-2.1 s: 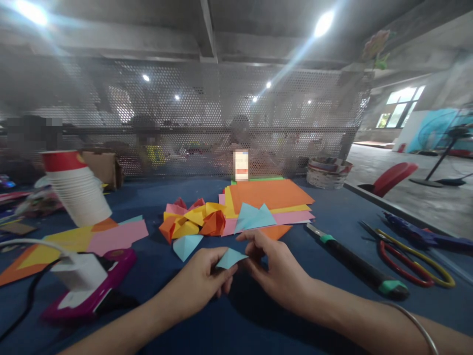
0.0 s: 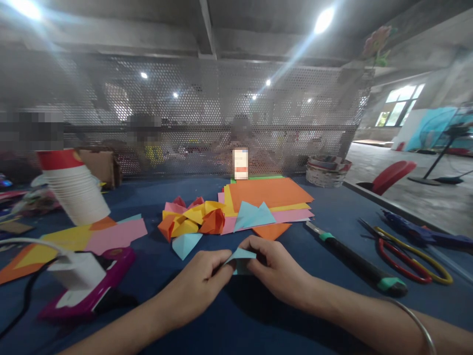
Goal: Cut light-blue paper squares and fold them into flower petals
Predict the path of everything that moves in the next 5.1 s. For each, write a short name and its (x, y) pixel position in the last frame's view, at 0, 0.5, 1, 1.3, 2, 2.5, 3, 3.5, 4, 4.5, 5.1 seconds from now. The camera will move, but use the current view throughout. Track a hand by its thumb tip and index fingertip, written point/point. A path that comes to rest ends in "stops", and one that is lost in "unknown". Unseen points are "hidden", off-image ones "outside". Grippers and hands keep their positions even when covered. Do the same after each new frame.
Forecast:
folded light-blue paper petal: (241, 258) (242, 258) (238, 255) (238, 250) (194, 217) stops
creased light-blue paper square: (247, 216) (247, 216) (247, 216) (247, 216) (247, 216) (245, 216) (238, 219) (234, 267) (233, 245) (231, 251) (220, 258)
left hand: (235, 262)/(225, 280) (233, 264)/(230, 283) (229, 258)/(217, 280) (225, 255)/(219, 275) (195, 217)/(177, 239) (217, 230)/(195, 253) (214, 222)/(211, 230) (230, 253)/(231, 236) (215, 227)/(214, 226) (224, 250)/(230, 224) (227, 242)/(229, 234)
right hand: (249, 260)/(238, 261) (250, 264)/(240, 263) (252, 258)/(240, 257) (250, 255)/(240, 253) (255, 228)/(250, 227) (251, 217)/(248, 209) (259, 227)/(247, 230) (258, 256)/(249, 274) (266, 237)/(259, 254) (265, 242)/(258, 253) (254, 231)/(254, 233)

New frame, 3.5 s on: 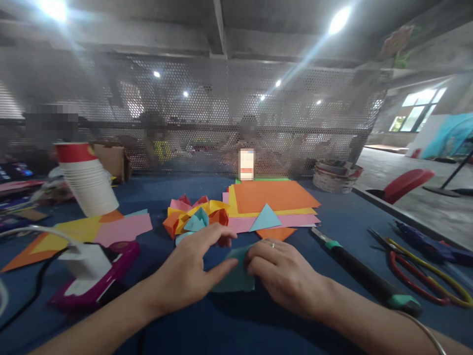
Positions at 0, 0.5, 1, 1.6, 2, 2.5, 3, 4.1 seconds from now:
creased light-blue paper square: (236, 271) (236, 247) (234, 253) (223, 260) (224, 261) (222, 272) (217, 270) (199, 246)
scissors with red and yellow handles: (415, 267) (415, 267) (415, 267) (415, 267) (415, 267) (415, 267) (414, 277) (260, 238)
left hand: (232, 255)/(234, 238) (219, 228)/(218, 227) (227, 252)/(234, 226) (230, 244)/(232, 236) (231, 246)/(233, 239) (232, 247)/(236, 243) (231, 245)/(230, 244) (213, 221)/(219, 218)
right hand: (261, 261)/(251, 279) (270, 242)/(262, 259) (269, 247)/(262, 258) (258, 235)/(257, 237) (253, 236)/(259, 251) (251, 241)/(254, 251) (381, 233)/(379, 237) (250, 242)/(255, 225)

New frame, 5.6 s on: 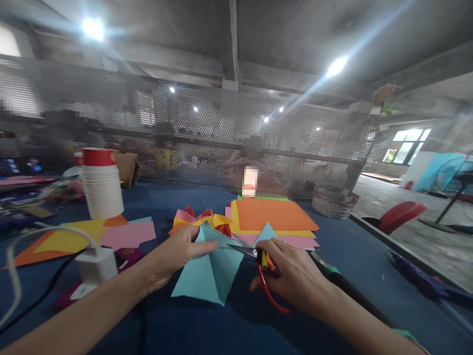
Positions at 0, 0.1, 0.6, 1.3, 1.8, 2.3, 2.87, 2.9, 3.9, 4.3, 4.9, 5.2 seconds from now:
creased light-blue paper square: (210, 266) (210, 266) (208, 268) (208, 269) (207, 274) (208, 274) (207, 274) (207, 274) (208, 276) (209, 281) stops
left hand: (227, 244)/(232, 238) (227, 244)/(232, 238) (226, 242)/(232, 236) (226, 238)/(231, 236) (228, 247)/(234, 239) (228, 248)/(234, 238) (227, 243)/(232, 243) (227, 243)/(232, 243) (231, 245)/(231, 245) (232, 250)/(235, 246) (234, 251)/(236, 248) (232, 247)/(234, 247)
right hand: (249, 284)/(258, 254) (249, 282)/(257, 253) (252, 280)/(256, 254) (260, 270)/(256, 254) (248, 289)/(258, 258) (247, 290)/(257, 259) (251, 283)/(256, 259) (251, 283)/(256, 259) (247, 290)/(259, 261) (249, 293)/(259, 265) (262, 277)/(259, 264) (267, 273)/(261, 264)

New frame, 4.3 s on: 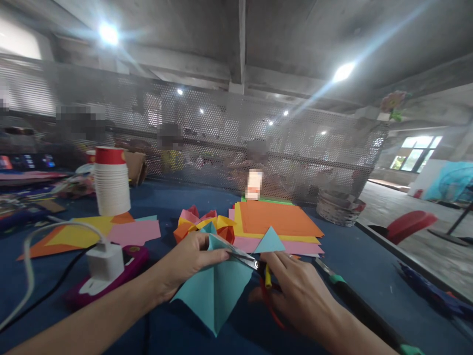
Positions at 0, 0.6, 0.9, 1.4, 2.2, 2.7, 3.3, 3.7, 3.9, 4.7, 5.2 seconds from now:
creased light-blue paper square: (214, 283) (214, 285) (215, 284) (216, 288) (218, 291) (220, 292) (220, 290) (222, 288) (222, 290) (224, 294) (224, 294)
left hand: (237, 253)/(240, 249) (239, 254)/(241, 251) (238, 250)/(239, 250) (240, 252)/(235, 255) (239, 256)/(236, 255) (240, 255)/(236, 255) (240, 252)/(237, 255) (242, 251)/(243, 253) (243, 252)/(243, 255) (245, 255)/(247, 256) (245, 257)/(247, 258)
right hand: (252, 298)/(263, 270) (266, 282)/(263, 269) (271, 279)/(264, 269) (250, 293)/(263, 270) (259, 284)/(262, 270) (265, 281)/(263, 271) (272, 279)/(263, 270) (266, 280)/(262, 270) (259, 287)/(262, 268) (278, 285)/(264, 271) (277, 281)/(264, 272)

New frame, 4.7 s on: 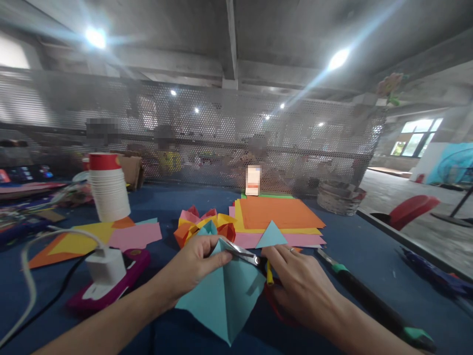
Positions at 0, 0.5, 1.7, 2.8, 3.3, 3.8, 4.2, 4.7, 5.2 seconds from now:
left hand: (244, 251)/(246, 251) (243, 252)/(246, 253) (241, 250)/(242, 254) (243, 249)/(249, 251) (242, 247)/(248, 251) (238, 245)/(239, 260) (240, 246)/(246, 255) (242, 248)/(251, 251) (243, 249)/(250, 249)

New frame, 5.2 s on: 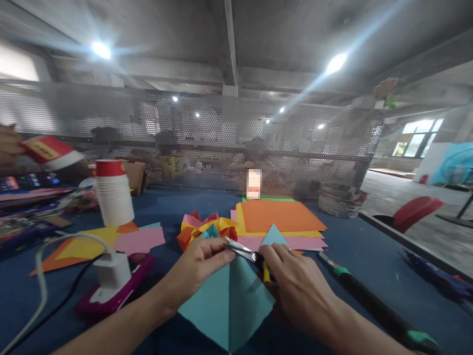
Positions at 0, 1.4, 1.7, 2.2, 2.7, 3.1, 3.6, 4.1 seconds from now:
creased light-blue paper square: (228, 299) (228, 299) (229, 298) (227, 287) (233, 303) (239, 319) (253, 311) (251, 295)
scissors with red and yellow handles: (262, 263) (263, 265) (274, 253) (361, 257) (360, 269) stops
left hand: (244, 252)/(251, 251) (244, 251)/(245, 261) (241, 248)/(240, 264) (235, 240)/(232, 255) unknown
right hand: (275, 275)/(263, 266) (273, 275)/(264, 270) (271, 253)/(274, 251) (355, 246)/(356, 251) (277, 283)/(249, 267) (266, 326)/(252, 329) (266, 324)/(263, 332) (262, 293)/(277, 312)

